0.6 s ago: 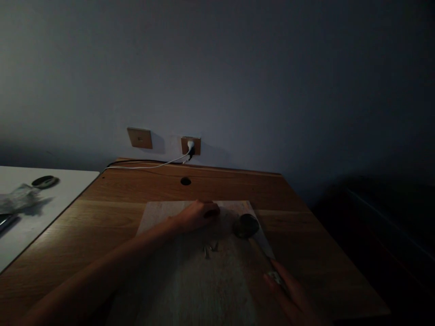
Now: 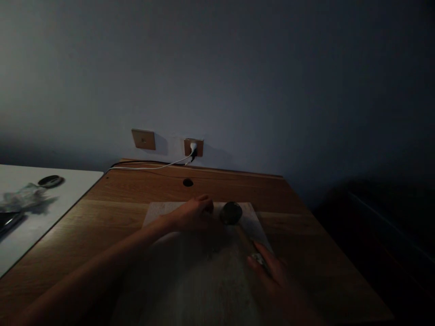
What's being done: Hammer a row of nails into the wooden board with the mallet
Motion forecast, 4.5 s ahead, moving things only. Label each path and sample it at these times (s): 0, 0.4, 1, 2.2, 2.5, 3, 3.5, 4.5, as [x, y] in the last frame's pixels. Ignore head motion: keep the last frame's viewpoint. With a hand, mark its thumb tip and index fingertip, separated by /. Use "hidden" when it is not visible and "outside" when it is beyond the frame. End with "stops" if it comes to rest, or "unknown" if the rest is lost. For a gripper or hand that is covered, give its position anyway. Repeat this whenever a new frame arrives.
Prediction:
rubber mallet with pale handle: [245, 236] [255, 248] [252, 247] [250, 246] [248, 245] [240, 235] [240, 234] [248, 242]
left hand: [208, 222]/[211, 215] [214, 233]/[219, 240] [207, 218]/[212, 221] [206, 218]/[210, 217] [205, 218]/[211, 218] [206, 219]/[212, 217] [204, 219]/[212, 213] [212, 242]/[214, 237]
right hand: [249, 254]/[248, 244] [261, 267]/[258, 258] [257, 269]/[252, 255] [256, 270]/[253, 257] [254, 267]/[252, 255] [243, 254]/[241, 243] [241, 252]/[239, 242] [253, 263]/[250, 251]

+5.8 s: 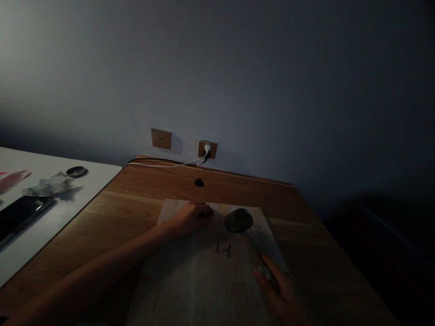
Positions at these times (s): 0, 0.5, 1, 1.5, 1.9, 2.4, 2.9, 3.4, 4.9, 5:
rubber mallet with pale handle: [251, 245] [251, 245] [239, 237] [244, 234] [258, 239] [252, 239] [231, 233] [221, 233] [249, 240] [249, 240]
small metal nail: [217, 248] [217, 248] [217, 248] [212, 235] [208, 225] [203, 215] [202, 215] hidden hidden hidden
small metal nail: [225, 240] [225, 240] [225, 240] [225, 240] [225, 240] [225, 240] [225, 240] hidden [195, 214] [195, 214]
left hand: [205, 218]/[212, 217] [205, 218]/[212, 218] [205, 218]/[216, 208] [209, 226]/[213, 222] [222, 261]/[216, 261] [200, 216]/[205, 217] [198, 218]/[209, 210] [196, 219]/[207, 205] [189, 216]/[191, 224] [190, 218]/[191, 225]
right hand: [255, 267]/[253, 256] [254, 268]/[252, 256] [241, 254]/[240, 244] [245, 251]/[244, 243] [260, 256]/[257, 249] [254, 257]/[249, 250] [233, 251]/[231, 241] [225, 252]/[224, 242] [252, 260]/[248, 252] [253, 259]/[250, 250]

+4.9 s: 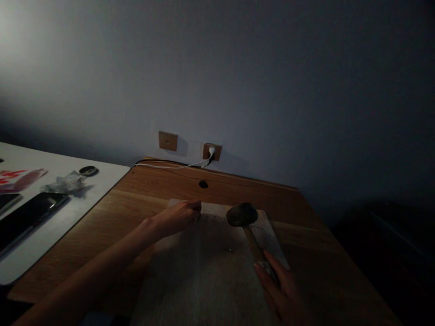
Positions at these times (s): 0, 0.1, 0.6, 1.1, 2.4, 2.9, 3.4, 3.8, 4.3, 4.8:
rubber mallet with pale handle: [253, 242] [253, 242] [241, 239] [223, 234] [226, 233] [235, 237] [244, 241] [215, 230] [213, 229] [210, 230]
small metal nail: [231, 251] [231, 251] [231, 251] hidden hidden hidden [191, 215] [189, 217] [188, 216] hidden
left hand: [194, 216]/[195, 224] [194, 218]/[196, 225] [195, 219]/[201, 224] [193, 218]/[201, 213] [193, 219]/[204, 204] [231, 257]/[227, 259] [188, 216]/[194, 215] [188, 217]/[191, 217] [186, 218]/[194, 205] [187, 219]/[194, 203]
right hand: [256, 261]/[251, 254] [256, 260]/[253, 252] [243, 259]/[241, 251] [223, 251]/[225, 241] [230, 251]/[231, 240] unknown

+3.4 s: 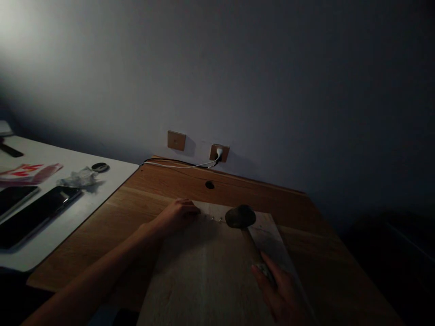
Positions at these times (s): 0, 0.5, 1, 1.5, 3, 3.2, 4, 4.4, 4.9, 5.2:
rubber mallet with pale handle: [251, 244] [221, 231] [219, 229] [216, 230] [246, 279] [246, 279] [342, 283] [330, 279] [250, 267] [214, 265]
pale wooden board: [220, 264] [220, 264] [220, 264] [220, 264] [220, 264] [220, 264] [314, 277] [298, 275] [229, 263] [199, 258]
left hand: [195, 215]/[200, 215] [195, 217]/[198, 217] [193, 217]/[201, 205] [193, 218]/[201, 203] [152, 280]/[165, 259] [158, 301]/[177, 275] [286, 322]/[285, 300] [269, 308]/[272, 290] [175, 271]/[185, 268] [139, 258]/[148, 248]
right hand: [253, 263]/[250, 253] [223, 248]/[225, 238] [219, 245]/[222, 236] [217, 246]/[220, 236] unknown

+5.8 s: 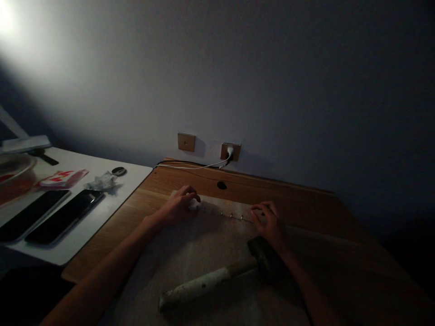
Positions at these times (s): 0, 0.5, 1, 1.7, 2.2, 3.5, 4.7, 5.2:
left hand: [196, 210]/[199, 203] [194, 213]/[197, 207] [194, 211]/[197, 208] [196, 208]/[197, 207] [196, 208]/[198, 207] [185, 208]/[188, 206] [190, 200]/[188, 201] [202, 209]/[206, 212]
right hand: [252, 211]/[251, 210] [252, 213]/[255, 216] [251, 216]/[257, 222] [253, 214]/[251, 214] [252, 213]/[248, 213] [248, 215]/[246, 213] [241, 216]/[239, 216] [236, 213]/[233, 213]

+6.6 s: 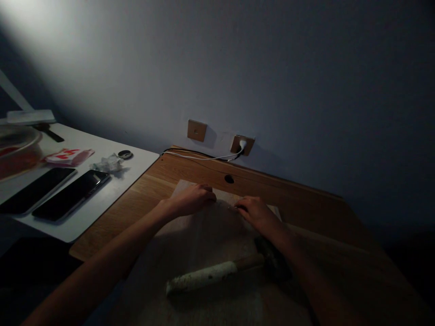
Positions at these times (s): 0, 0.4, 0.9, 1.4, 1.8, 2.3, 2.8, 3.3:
right hand: [238, 208]/[232, 210] [239, 207]/[230, 207] [231, 207]/[225, 208] [230, 206]/[226, 215] [225, 203]/[218, 204] [224, 202]/[217, 209] stops

